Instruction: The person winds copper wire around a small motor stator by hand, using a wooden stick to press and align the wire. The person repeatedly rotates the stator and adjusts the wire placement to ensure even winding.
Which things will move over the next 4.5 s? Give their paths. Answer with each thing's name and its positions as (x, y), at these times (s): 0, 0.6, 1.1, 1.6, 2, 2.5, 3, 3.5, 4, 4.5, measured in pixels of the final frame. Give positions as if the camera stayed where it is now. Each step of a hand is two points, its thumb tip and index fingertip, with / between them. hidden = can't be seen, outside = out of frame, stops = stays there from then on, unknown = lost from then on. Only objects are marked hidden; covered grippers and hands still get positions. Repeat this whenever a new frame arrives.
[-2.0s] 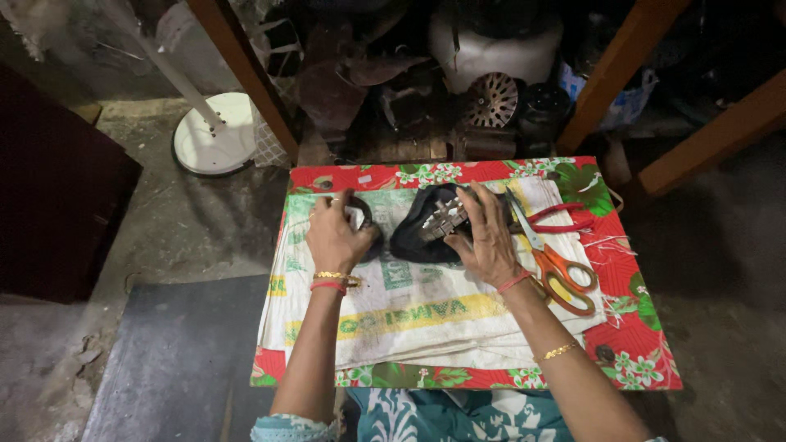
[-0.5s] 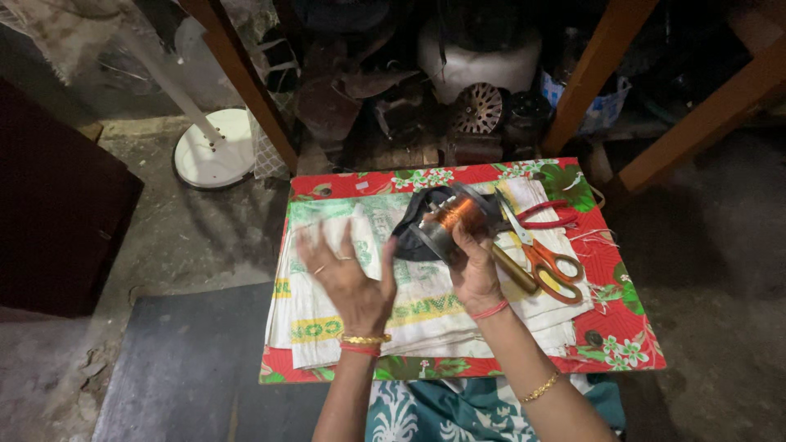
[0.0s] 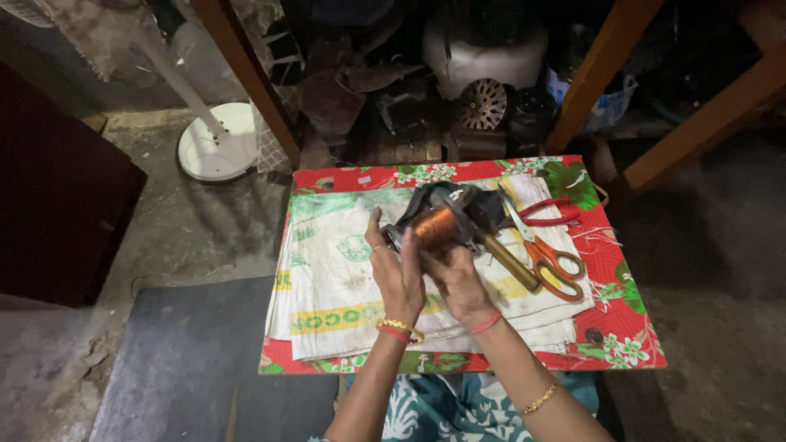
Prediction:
black spool of copper wire: (431, 227) (424, 226) (409, 223) (383, 224) (398, 226) (430, 261) (402, 230) (405, 232) (413, 255) (420, 276)
left hand: (409, 231)/(374, 210) (383, 220)/(394, 211) (368, 217)/(386, 211) (345, 225)/(360, 215) (386, 225)/(360, 223) (414, 248)/(410, 224) (399, 226)/(364, 210) (371, 225)/(374, 192) (377, 242)/(396, 203) (418, 270)/(415, 221)
right hand: (423, 254)/(417, 233) (446, 254)/(437, 233) (445, 257)/(445, 254) (454, 267)/(449, 274) (416, 296)/(422, 297) (452, 207)/(450, 211) (412, 275)/(418, 272) (430, 260)/(421, 256) (432, 232)/(428, 228) (452, 231)/(450, 232)

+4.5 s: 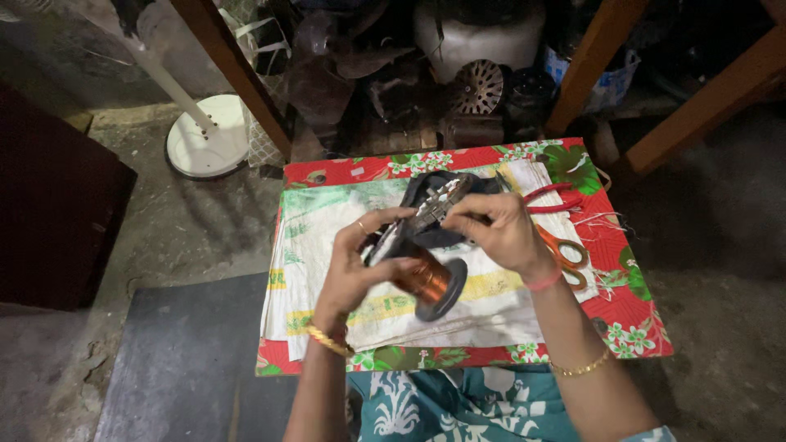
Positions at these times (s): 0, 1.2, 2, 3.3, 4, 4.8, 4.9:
black spool of copper wire: (418, 273) (423, 272) (385, 247) (313, 251) (298, 259) (312, 203) (353, 208)
round metal motor stator with white slot insulation: (440, 203) (440, 203) (440, 203) (440, 203) (448, 196) (432, 220) (427, 220)
left hand: (416, 267)/(411, 215) (414, 265)/(412, 221) (338, 243)/(362, 201) (281, 262)/(297, 237) (272, 274)/(287, 249) (272, 220)/(282, 200) (308, 212)/(323, 201)
right hand: (450, 223)/(449, 225) (458, 233)/(459, 233) (433, 246)/(423, 235) (450, 208)/(485, 182) (474, 183)/(478, 170) (422, 242)/(440, 173) (411, 249)/(419, 177)

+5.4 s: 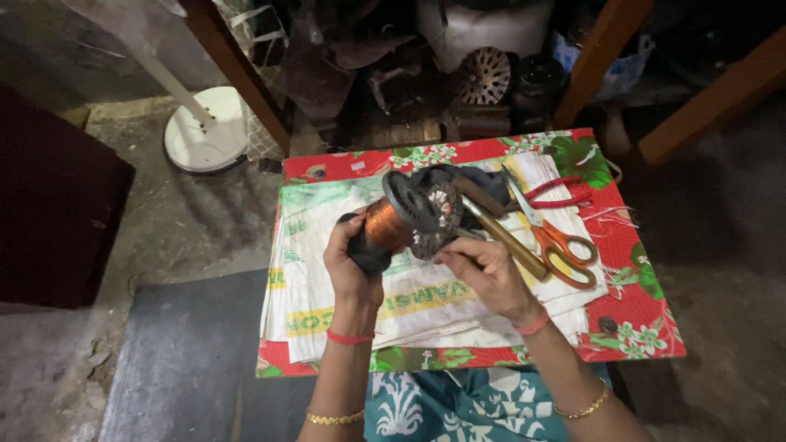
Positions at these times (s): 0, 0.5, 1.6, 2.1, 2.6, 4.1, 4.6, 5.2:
black spool of copper wire: (387, 223) (405, 263) (352, 243) (346, 246) stops
round metal motor stator with white slot insulation: (436, 221) (436, 221) (437, 221) (436, 221) (435, 221) (436, 225) (435, 228) (439, 253)
left hand: (352, 224)/(366, 211) (417, 249)/(386, 215) (369, 247)/(359, 214) (375, 247)/(370, 195) (416, 220)/(410, 227) (454, 170)/(436, 184) (438, 192)/(430, 200) (468, 296)/(426, 263)
right hand: (443, 260)/(433, 258) (433, 262)/(432, 253) (460, 256)/(473, 222) (462, 253)/(470, 222) (462, 253)/(472, 224) (460, 249)/(470, 229) (472, 210)/(476, 183) (446, 212)/(443, 211)

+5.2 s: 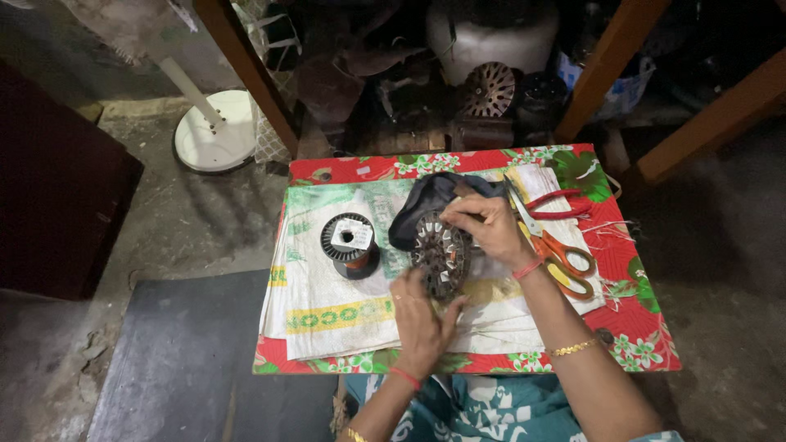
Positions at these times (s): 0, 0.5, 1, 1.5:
left hand: (466, 301)/(426, 267) (461, 282)/(435, 232) (466, 293)/(423, 219) (468, 289)/(429, 220)

